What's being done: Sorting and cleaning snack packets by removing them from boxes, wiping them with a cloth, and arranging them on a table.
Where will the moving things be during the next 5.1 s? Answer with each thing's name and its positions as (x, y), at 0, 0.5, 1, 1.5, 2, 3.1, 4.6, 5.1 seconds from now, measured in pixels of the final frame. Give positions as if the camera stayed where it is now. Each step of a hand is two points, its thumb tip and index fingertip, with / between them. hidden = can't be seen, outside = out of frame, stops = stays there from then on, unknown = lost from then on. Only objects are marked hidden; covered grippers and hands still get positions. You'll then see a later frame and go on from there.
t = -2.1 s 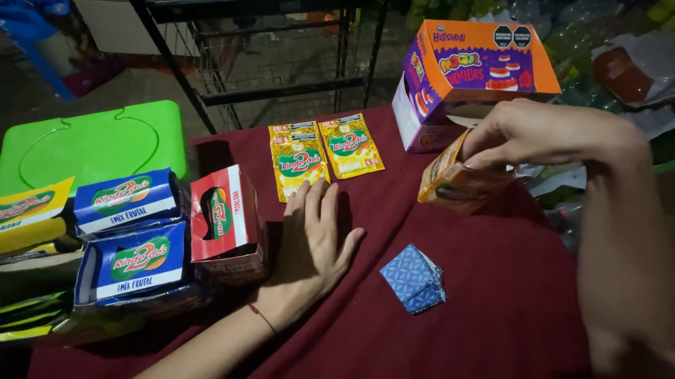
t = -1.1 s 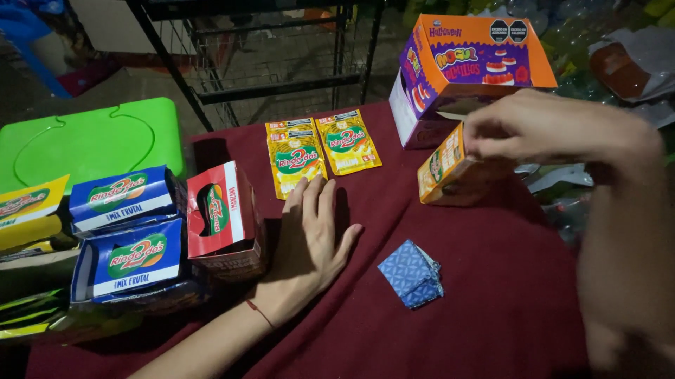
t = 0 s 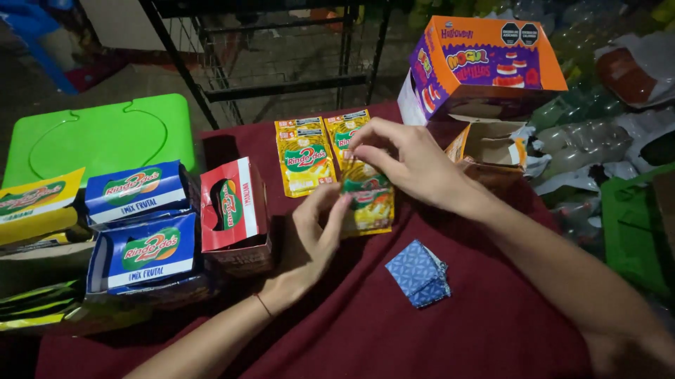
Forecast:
orange drink-mix box: (489, 155) (489, 155) (489, 155) (489, 155) (489, 155) (472, 172) (466, 174) (462, 172)
yellow drink-mix packet: (367, 197) (363, 157) stops
left hand: (351, 198)/(351, 184) (352, 201)/(328, 166) (368, 225)/(333, 183) (367, 223)/(332, 181) stops
right hand: (356, 148)/(349, 145) (365, 150)/(376, 109) (365, 160)/(379, 117) (359, 164)/(358, 137) (368, 154)/(360, 134) (493, 165)/(477, 166) (477, 171)/(454, 170) (484, 160)/(495, 172)

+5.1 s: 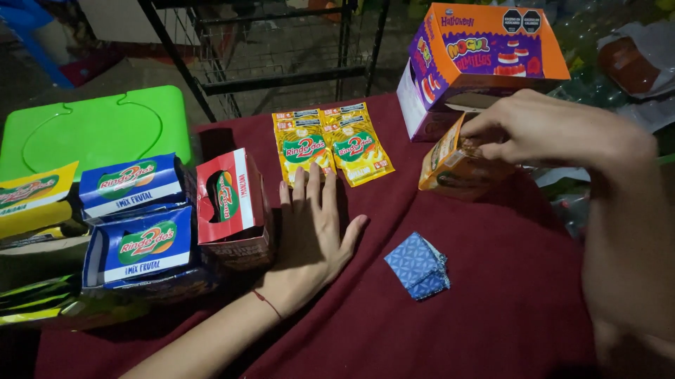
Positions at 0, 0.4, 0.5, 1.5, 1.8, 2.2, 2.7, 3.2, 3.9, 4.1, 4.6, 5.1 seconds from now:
orange drink-mix box: (462, 163) (467, 161) (465, 163) (480, 155) (488, 151) stops
yellow drink-mix packet: hidden (495, 123) (507, 110) (382, 168) (368, 174) (341, 167) (346, 152) (368, 155) (360, 158) stops
left hand: (364, 218)/(330, 170) (364, 217)/(331, 170) (365, 217)/(331, 170) (346, 200)/(342, 165) (325, 184)/(344, 178) (324, 178)/(317, 204) (332, 178)/(315, 149) (371, 218)/(346, 181) (371, 220)/(353, 184) stops
right hand: (484, 151)/(495, 163) (517, 108)/(501, 98) (541, 77)/(522, 66) (395, 158)/(370, 142) (377, 152)/(355, 142) (354, 157)/(353, 103) (357, 141)/(372, 101) (384, 150)/(374, 139) (379, 159)/(364, 144) (380, 158)/(363, 143) (378, 159)/(364, 144) (489, 113)/(484, 105)

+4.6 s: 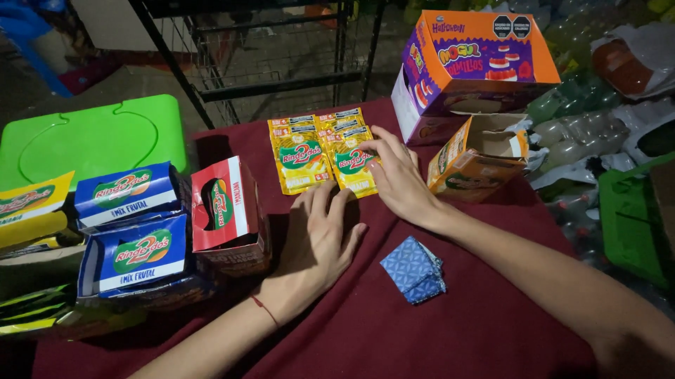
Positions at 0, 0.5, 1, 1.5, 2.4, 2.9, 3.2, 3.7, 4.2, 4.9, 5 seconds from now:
orange drink-mix box: (479, 159) (479, 159) (469, 163) (467, 165) (472, 162) (472, 162) (472, 162) (470, 160) (443, 161) stops
yellow drink-mix packet: hidden hidden hidden hidden hidden hidden hidden (481, 110) (472, 116) (385, 140) (371, 148)
left hand: (366, 225)/(350, 192) (364, 223)/(348, 192) (362, 223)/(345, 192) (361, 224)/(346, 193) (361, 225)/(345, 192) (361, 224)/(346, 193) (362, 225)/(346, 192) (361, 223)/(346, 192) (361, 224)/(346, 192) (372, 219)/(349, 223) (379, 230)/(357, 238)
right hand: (372, 164)/(358, 148) (478, 117)/(474, 110) (485, 153)/(473, 155) (470, 162)/(475, 178) (502, 151)/(498, 161) (500, 156)/(490, 160) (509, 154)/(483, 150) (514, 121)/(497, 100) (506, 96)/(487, 78) (420, 113)/(417, 90) (393, 135)/(382, 120)

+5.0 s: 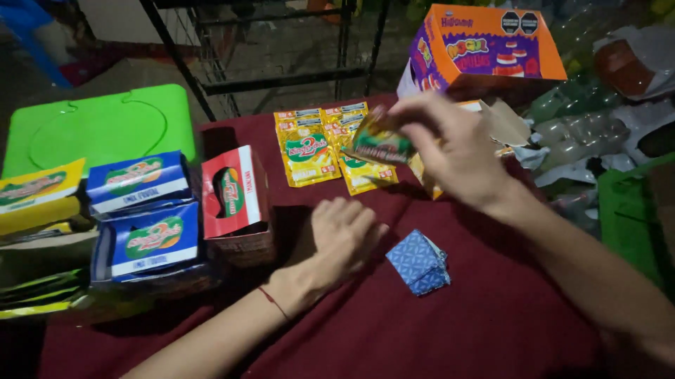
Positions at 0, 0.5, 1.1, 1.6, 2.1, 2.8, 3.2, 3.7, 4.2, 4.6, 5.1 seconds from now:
yellow drink-mix packet: (382, 140) (314, 172) (308, 168) stops
yellow drink-mix packet: hidden hidden hidden hidden hidden hidden (487, 119) (448, 77) (372, 158) (364, 165) (361, 163)
left hand: (386, 223)/(364, 231) (388, 228)/(369, 202) (379, 227)/(354, 187) (375, 224)/(353, 186) (374, 221)/(355, 186) (373, 223)/(357, 186) (374, 218)/(357, 186) (374, 222)/(355, 184) (376, 227)/(357, 189) (377, 226)/(361, 195) (377, 225)/(362, 196)
right hand: (405, 127)/(394, 112) (309, 144)/(298, 138) (362, 124)/(359, 105) (447, 164)/(469, 165) (439, 169)/(461, 168) (436, 163)/(492, 165) (501, 110)/(494, 105) (491, 80)/(467, 78) (384, 147)/(378, 129) (383, 152)/(363, 162) (372, 163)/(353, 154)

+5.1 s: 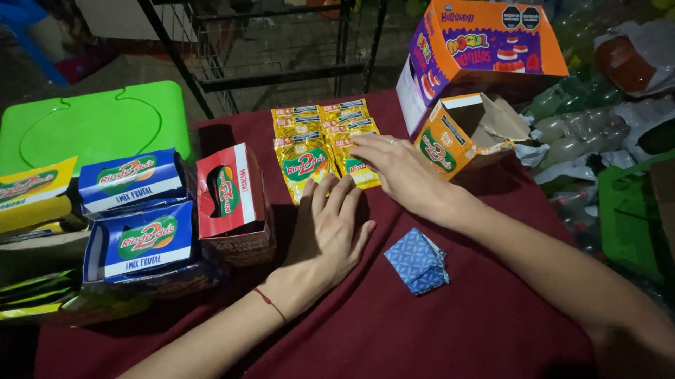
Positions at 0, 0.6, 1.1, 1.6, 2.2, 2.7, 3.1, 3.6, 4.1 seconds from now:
orange drink-mix box: (460, 134) (460, 134) (450, 145) (452, 147) (454, 149) (399, 196) (395, 197) (396, 199) (392, 192)
left hand: (374, 223)/(359, 194) (373, 221)/(357, 188) (374, 220)/(358, 190) (373, 222)/(358, 188) (374, 220)/(357, 177) (388, 230)/(360, 171) (378, 234)/(365, 167) (374, 233)/(369, 171) (356, 214)/(361, 168)
right hand: (370, 160)/(350, 151) (472, 100)/(465, 95) (472, 145)/(453, 146) (476, 151)/(475, 149) (472, 161)/(468, 153) (400, 221)/(408, 208) (407, 210)/(401, 213) (410, 205)/(385, 212) (400, 205)/(373, 218)

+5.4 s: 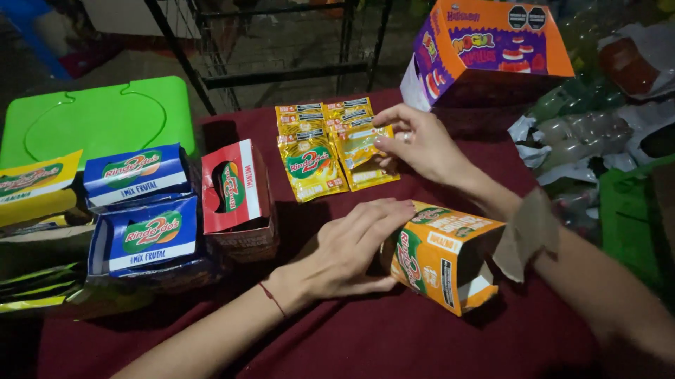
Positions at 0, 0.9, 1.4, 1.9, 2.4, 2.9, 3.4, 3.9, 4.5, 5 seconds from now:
orange drink-mix box: (443, 256) (427, 218) (385, 170) (385, 182) (387, 183) (386, 177) (379, 163) (444, 250) (439, 236) (392, 178)
yellow drink-mix packet: hidden hidden hidden hidden hidden hidden (465, 95) (375, 107) (307, 153) (307, 153)
left hand: (406, 284)/(414, 213) (393, 249)/(388, 186) (365, 201)/(342, 158) (361, 175)/(364, 162) (367, 182)/(363, 165) (356, 181)/(360, 160) (357, 198)/(332, 153) (404, 277)/(406, 213) (402, 272)/(404, 200) (358, 201)/(356, 162)
right hand: (375, 144)/(374, 120) (398, 125)/(386, 109) (437, 179)/(418, 161) (375, 211)/(367, 192) (372, 206)/(353, 188) (373, 208)/(359, 177) (450, 121)/(457, 94) (391, 115)/(389, 89) (325, 125)/(320, 106) (459, 165)/(442, 165)

